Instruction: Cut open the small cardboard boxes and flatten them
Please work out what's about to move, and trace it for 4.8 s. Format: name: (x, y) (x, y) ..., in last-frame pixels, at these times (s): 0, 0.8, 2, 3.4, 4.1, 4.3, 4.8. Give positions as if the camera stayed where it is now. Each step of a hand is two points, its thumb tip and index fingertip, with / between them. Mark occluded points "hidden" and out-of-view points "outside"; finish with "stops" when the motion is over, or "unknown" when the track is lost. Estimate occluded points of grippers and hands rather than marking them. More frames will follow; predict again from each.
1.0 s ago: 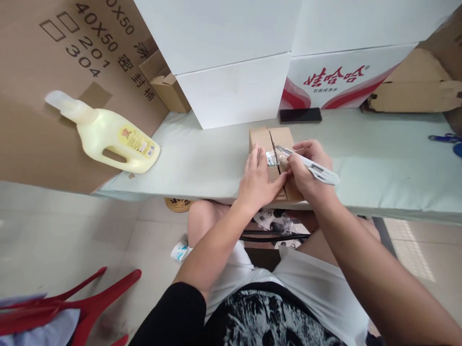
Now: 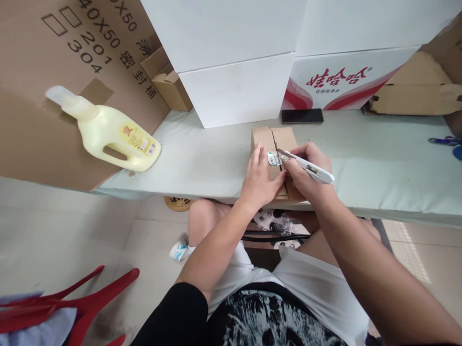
white utility knife: (306, 165) (305, 167) (311, 171) (317, 175) (320, 174) (320, 174) (358, 183)
right hand: (288, 162)/(290, 158) (287, 163)/(289, 161) (290, 166)/(292, 165) (294, 169)/(296, 170) (295, 170)/(297, 173) (296, 170)/(297, 173) (335, 164)/(338, 160)

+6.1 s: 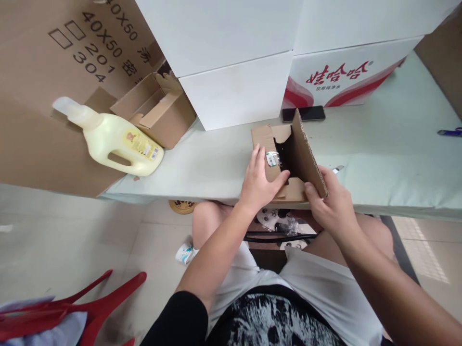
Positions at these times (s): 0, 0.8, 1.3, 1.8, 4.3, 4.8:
small taped cardboard box with white sticker: (287, 162) (256, 167) (267, 172) (275, 178) (296, 240) (284, 227)
left hand: (288, 171)/(266, 146) (222, 178)/(219, 173) (233, 191)/(229, 189) (235, 192)/(231, 193) unknown

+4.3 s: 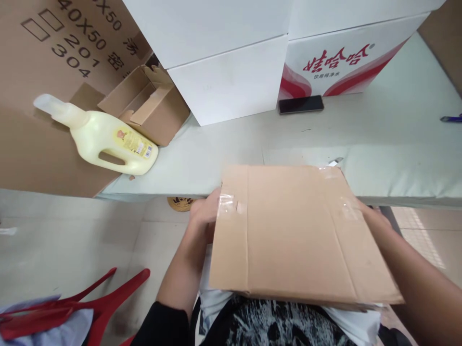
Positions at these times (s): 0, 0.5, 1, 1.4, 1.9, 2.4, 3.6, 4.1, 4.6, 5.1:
small taped cardboard box with white sticker: (295, 235) (282, 222) (269, 209) (266, 201) (259, 176) (372, 156) (393, 77) stops
small oblong cardboard box with clear tape: (147, 105) (147, 105) (147, 105) (147, 105) (147, 105) (147, 105) (147, 105) (147, 105) (151, 107) (159, 111)

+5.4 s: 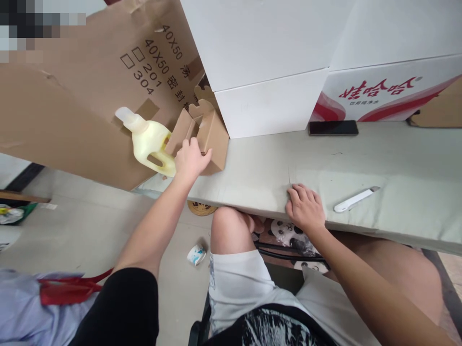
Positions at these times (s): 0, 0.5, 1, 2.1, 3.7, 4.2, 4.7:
small oblong cardboard box with clear tape: (200, 135) (257, 160) (282, 163) (285, 182) (287, 179) (288, 176) (263, 155)
left hand: (210, 151)/(199, 144) (239, 188)/(239, 166) (253, 186)/(252, 185) (259, 179)/(259, 172) (280, 198)/(273, 167) (282, 193)/(270, 164) (237, 156)/(239, 155)
right hand: (290, 199)/(288, 191) (297, 197)/(295, 187) (345, 177)/(331, 157) (311, 186)/(315, 168) (292, 196)/(286, 176) (310, 203)/(310, 184) (301, 202)/(305, 181)

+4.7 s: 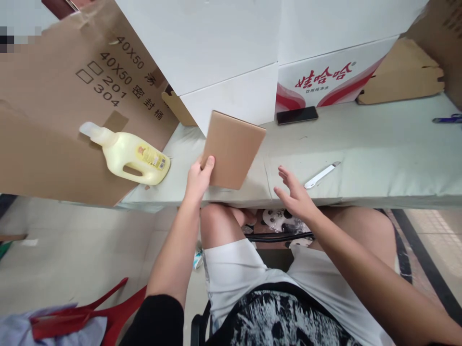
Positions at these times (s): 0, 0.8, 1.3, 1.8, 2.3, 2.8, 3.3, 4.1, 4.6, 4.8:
white utility knife: (321, 175) (321, 175) (321, 175) (319, 176) (317, 174) (338, 165) (300, 173) (297, 175) stops
small oblong cardboard box with clear tape: (232, 150) (275, 171) (272, 172) (274, 169) (273, 171) (272, 171) (268, 171) stops
left hand: (207, 154)/(213, 154) (259, 196)/(281, 201) (264, 170)/(262, 159) (277, 171)/(269, 154) (272, 171)/(261, 148) (274, 172)/(262, 147) (265, 168)/(262, 150) (265, 169)/(263, 152) (261, 166)/(263, 151) (261, 166)/(263, 152)
right hand: (272, 186)/(275, 167) (290, 192)/(287, 175) (288, 195)/(285, 177) (322, 175)/(316, 163) (327, 173)/(321, 170) (300, 151)/(309, 150) (278, 160)/(274, 161) (275, 166)/(271, 165) stops

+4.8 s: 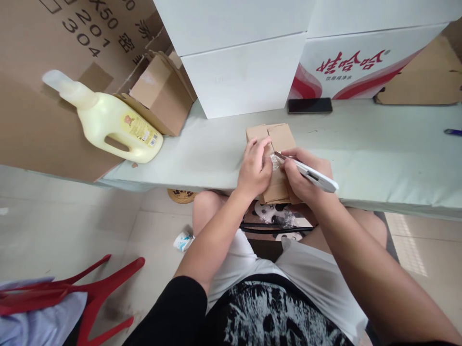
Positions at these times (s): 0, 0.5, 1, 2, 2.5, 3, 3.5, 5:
white utility knife: (308, 172) (309, 172) (313, 175) (317, 171) (315, 171) (318, 169) (322, 168) (298, 174)
left hand: (269, 156)/(272, 141) (269, 155)/(272, 140) (268, 156)/(272, 140) (268, 157)/(271, 140) (268, 156)/(271, 140) (268, 156)/(272, 140) (267, 157)/(272, 140) (268, 167)/(254, 136)
right hand: (285, 160)/(278, 159) (286, 162)/(278, 161) (288, 163)/(280, 162) (290, 162)/(281, 162) (287, 165)/(287, 165) (288, 164)/(287, 165) (290, 165)/(290, 168) (282, 165)/(281, 158)

